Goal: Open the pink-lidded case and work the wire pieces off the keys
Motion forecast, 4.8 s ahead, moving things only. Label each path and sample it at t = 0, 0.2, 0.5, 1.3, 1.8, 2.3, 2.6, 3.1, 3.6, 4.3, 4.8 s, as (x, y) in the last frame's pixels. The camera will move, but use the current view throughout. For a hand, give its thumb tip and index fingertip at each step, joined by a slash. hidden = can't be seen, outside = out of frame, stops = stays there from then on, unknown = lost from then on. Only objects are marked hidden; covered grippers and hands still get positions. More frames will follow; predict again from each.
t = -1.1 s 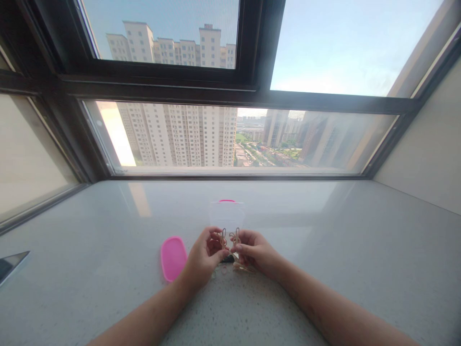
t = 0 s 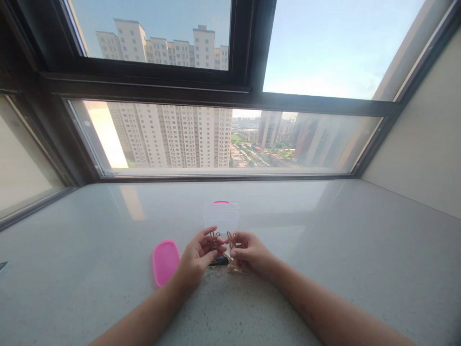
gold wire bow hair clip: (215, 240) (214, 240) (216, 239) (215, 239) (214, 242) (218, 249) (221, 248) (218, 242) (219, 245) (229, 229) (236, 219)
gold wire bow hair clip: (231, 241) (232, 241) (231, 241) (231, 242) (225, 244) (223, 247) (224, 248) (224, 245) (223, 246) (231, 228) (237, 218)
left hand: (220, 251)/(216, 229) (220, 252)/(216, 231) (219, 251)/(216, 225) (217, 249)/(217, 246) (220, 246)/(212, 227) (223, 256)/(222, 245) (219, 251)/(221, 243) (215, 242)/(212, 241) (216, 242)/(213, 240) (210, 235)/(208, 225) (228, 256)/(232, 254)
right hand: (229, 256)/(227, 245) (229, 256)/(227, 245) (228, 256)/(227, 246) (230, 245)/(227, 250) (228, 256)/(226, 249) (226, 255)/(224, 253) (224, 252)/(222, 251) (224, 255)/(217, 240) (224, 250)/(225, 253) (237, 228)/(237, 230) (242, 219)/(241, 221)

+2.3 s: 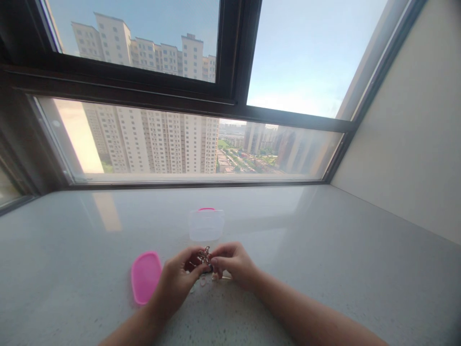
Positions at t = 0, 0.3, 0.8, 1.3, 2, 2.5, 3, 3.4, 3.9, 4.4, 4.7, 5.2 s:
gold wire bow hair clip: (203, 258) (205, 257) (201, 251) (202, 252) (212, 236) (219, 225) (209, 229) stops
gold wire bow hair clip: (208, 256) (208, 256) (207, 253) (206, 253) (214, 235) (221, 225) (211, 229) stops
slim beige hair clip: (213, 264) (213, 264) (213, 264) (213, 264) (213, 264) (213, 264) (209, 269) (206, 273) (201, 265) (198, 253) stops
slim beige hair clip: (221, 278) (221, 278) (221, 278) (221, 278) (221, 278) (221, 278) (221, 278) (223, 272) (224, 265) (213, 253) (211, 252) (216, 246)
left hand: (208, 265)/(207, 253) (204, 260)/(206, 252) (200, 251)/(197, 250) (201, 250)/(198, 249) (195, 244)/(194, 234) (213, 264)/(217, 262) (214, 276)/(222, 269) (209, 277)/(219, 263) (206, 264)/(210, 260) (204, 254)/(204, 254) (203, 251)/(202, 251) (204, 247)/(205, 255)
right hand: (211, 263)/(209, 262) (209, 261)/(207, 260) (209, 264)/(202, 249) (209, 258)/(210, 261) (222, 235)/(222, 237) (227, 226)/(226, 227) (224, 232)/(225, 232) (212, 292)/(214, 260) (216, 260)/(214, 247) (218, 254)/(219, 251) (216, 250)/(211, 250) (217, 246)/(214, 250)

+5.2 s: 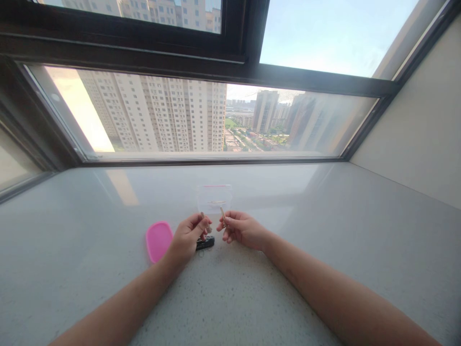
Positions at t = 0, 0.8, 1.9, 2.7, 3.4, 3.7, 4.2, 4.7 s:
left hand: (211, 219)/(212, 226) (212, 223)/(214, 218) (212, 221)/(208, 206) (214, 225)/(212, 212) (217, 230)/(212, 213) (216, 225)/(210, 209) stops
right hand: (224, 218)/(221, 222) (222, 236)/(215, 228) (219, 232)/(214, 208) (219, 237)/(212, 212) stops

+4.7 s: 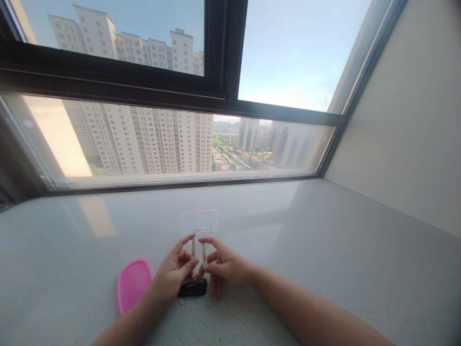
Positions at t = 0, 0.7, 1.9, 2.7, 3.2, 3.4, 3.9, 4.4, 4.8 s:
left hand: (200, 256)/(195, 236) (200, 259)/(197, 239) (200, 262)/(193, 239) (200, 260)/(194, 240) (199, 259)/(194, 240) (199, 258)/(193, 240) (199, 259)/(192, 233) (193, 251)/(186, 233) (194, 253)/(186, 232)

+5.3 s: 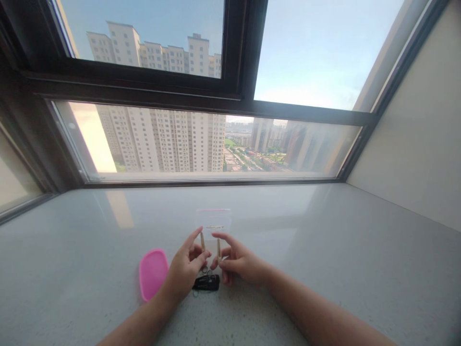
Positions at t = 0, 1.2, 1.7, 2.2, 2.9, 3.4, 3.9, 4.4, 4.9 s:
slim beige hair clip: (203, 242) (207, 245) (208, 246) (208, 246) (210, 248) (210, 249) (209, 249) (207, 245) (208, 244)
left hand: (210, 251)/(203, 228) (213, 254)/(209, 232) (214, 255)/(210, 233) (212, 255)/(209, 234) (214, 257)/(211, 235) (213, 258)/(212, 236) (212, 258)/(211, 236) (211, 253)/(207, 233) (211, 253)/(209, 231)

